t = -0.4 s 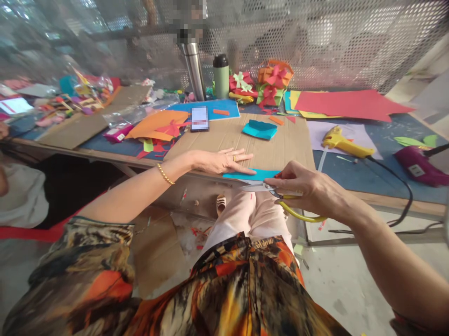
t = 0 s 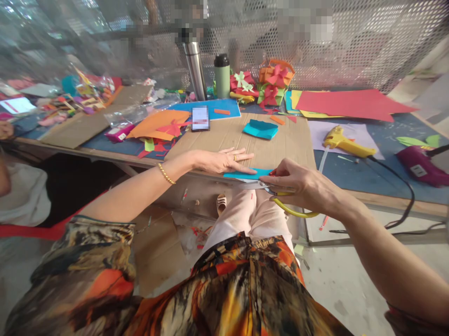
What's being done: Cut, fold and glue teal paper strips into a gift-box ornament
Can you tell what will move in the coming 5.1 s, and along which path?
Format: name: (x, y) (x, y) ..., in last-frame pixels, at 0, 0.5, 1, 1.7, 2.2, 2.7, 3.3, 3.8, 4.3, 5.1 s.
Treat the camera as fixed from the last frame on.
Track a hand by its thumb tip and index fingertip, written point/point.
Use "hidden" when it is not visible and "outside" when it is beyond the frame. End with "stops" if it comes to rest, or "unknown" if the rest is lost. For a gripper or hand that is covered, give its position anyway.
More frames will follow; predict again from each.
scissors with yellow and red handles: (272, 193) (267, 191) (263, 193) (277, 202) (278, 201) (281, 202) (280, 201) (280, 203) stops
teal paper strip: (254, 174) (251, 174) (250, 173) (262, 177) (262, 176) (264, 176) stops
right hand: (274, 190)/(260, 182) (268, 188)/(253, 180) (267, 191)/(252, 184) (280, 202)/(267, 189) (281, 202)/(268, 188) (284, 202)/(272, 189) (282, 202)/(269, 188) (286, 201)/(271, 189) stops

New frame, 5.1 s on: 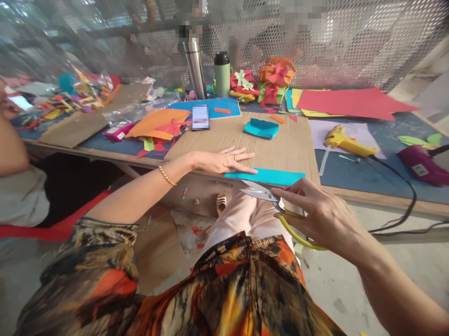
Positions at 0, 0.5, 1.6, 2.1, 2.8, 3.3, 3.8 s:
scissors with yellow and red handles: (281, 205) (280, 205) (281, 205) (282, 206) (294, 217) (297, 212) (279, 189)
teal paper strip: (267, 177) (266, 177) (267, 177) (267, 176) (268, 172) (253, 149) (253, 151)
left hand: (228, 173)/(253, 174) (230, 173)/(253, 174) (234, 173)/(253, 174) (234, 174)/(254, 175) (240, 179)/(256, 170) (236, 163)/(246, 151) (240, 157)/(253, 150)
right hand: (287, 204)/(272, 191) (284, 205)/(271, 191) (283, 204)/(270, 190) (285, 207)/(272, 192) (295, 219)/(284, 202) (297, 215)/(287, 195) (279, 186)/(268, 177)

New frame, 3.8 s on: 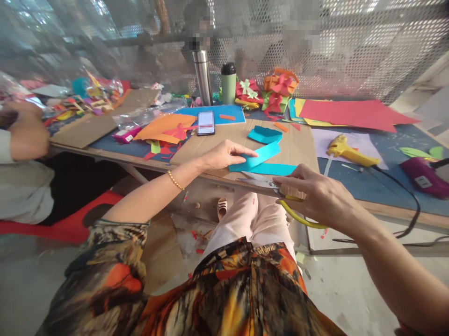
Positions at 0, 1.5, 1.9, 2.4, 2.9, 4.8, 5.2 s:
scissors with yellow and red handles: (282, 195) (272, 197) (270, 196) (267, 195) (322, 160) (306, 128) (305, 121)
teal paper strip: (257, 157) (263, 172) (265, 172) (266, 176) (267, 180) (280, 185) (275, 186)
left hand: (244, 162)/(257, 156) (250, 171)/(267, 166) (233, 169)/(243, 157) unknown
right hand: (282, 193)/(272, 183) (274, 197)/(264, 187) (271, 196)/(260, 186) (268, 196)/(259, 189) (312, 167)/(315, 150) (306, 126)/(308, 121) (299, 118)/(296, 114)

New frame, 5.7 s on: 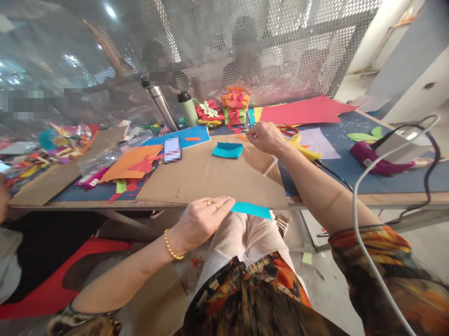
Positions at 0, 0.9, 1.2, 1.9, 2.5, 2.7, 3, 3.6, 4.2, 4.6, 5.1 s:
teal paper strip: (245, 208) (213, 130) (174, 151) (157, 157) (232, 170) (230, 179) (231, 180) (229, 180) (229, 179) (230, 178) (229, 182)
teal paper strip: hidden (243, 127) (252, 121) (189, 157) stops
yellow hot glue gun: (304, 149) (304, 149) (304, 149) (304, 149) (304, 149) (304, 149) (304, 149) (304, 149) (303, 145) (315, 147) (311, 149)
left hand: (223, 203)/(235, 198) (212, 126)/(210, 134) (179, 145)/(173, 151) (162, 153)/(155, 165) (213, 168)/(216, 175) (208, 185)/(213, 186) (205, 183)/(208, 189) (202, 185)/(205, 189) (201, 185)/(205, 190) (201, 185)/(205, 191) (208, 187)/(212, 193)
right hand: (250, 135)/(245, 138) (245, 118)/(254, 128) (253, 117)/(261, 122) (194, 139)/(200, 140) (248, 165)/(245, 170) (255, 181)/(250, 184) (259, 185)/(257, 183) (279, 167)/(268, 168) (306, 154)/(300, 151) (323, 147)/(329, 158) (247, 189)/(248, 193)

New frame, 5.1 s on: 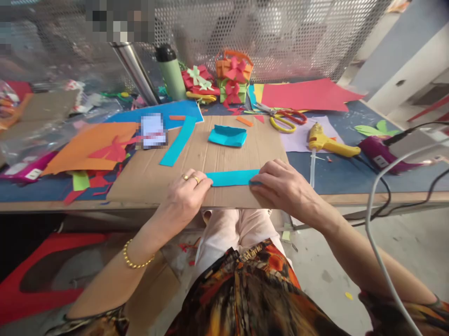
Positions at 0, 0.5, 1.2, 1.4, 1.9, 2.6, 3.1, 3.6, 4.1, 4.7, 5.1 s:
left hand: (206, 184)/(210, 190) (205, 180)/(209, 188) (203, 183)/(204, 190) (203, 180)/(202, 190) (202, 180)/(199, 188) (202, 178)/(201, 186) (200, 180)/(199, 183) (197, 178)/(203, 182) (207, 207)/(208, 186) (211, 209)/(208, 182) (211, 208)/(208, 182)
right hand: (255, 186)/(253, 189) (241, 183)/(243, 187) (256, 179)/(257, 188) (257, 177)/(256, 185) (255, 176)/(258, 181) (253, 170)/(257, 176) stops

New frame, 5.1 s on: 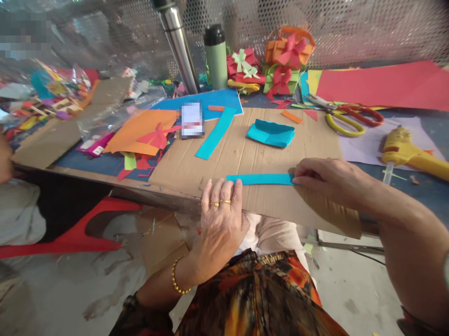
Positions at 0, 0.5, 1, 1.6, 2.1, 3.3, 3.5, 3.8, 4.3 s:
teal paper strip: (261, 179) (257, 178) (254, 176) (255, 178) (266, 178) (265, 177) (267, 178) (268, 177) (271, 177)
left hand: (239, 208)/(239, 180) (240, 207)/(245, 180) (251, 217)/(251, 180) (295, 219)/(278, 176) (292, 220)/(277, 178) (286, 214)/(274, 177) (290, 219)/(275, 178) (290, 216)/(270, 177) (261, 208)/(246, 179)
right hand: (292, 177)/(295, 181) (293, 177)/(297, 182) (293, 174)/(295, 179) (291, 173)/(291, 180) (361, 161)/(347, 169) (294, 209)/(298, 179) (299, 207)/(314, 172) (275, 222)/(276, 181) (280, 214)/(281, 185)

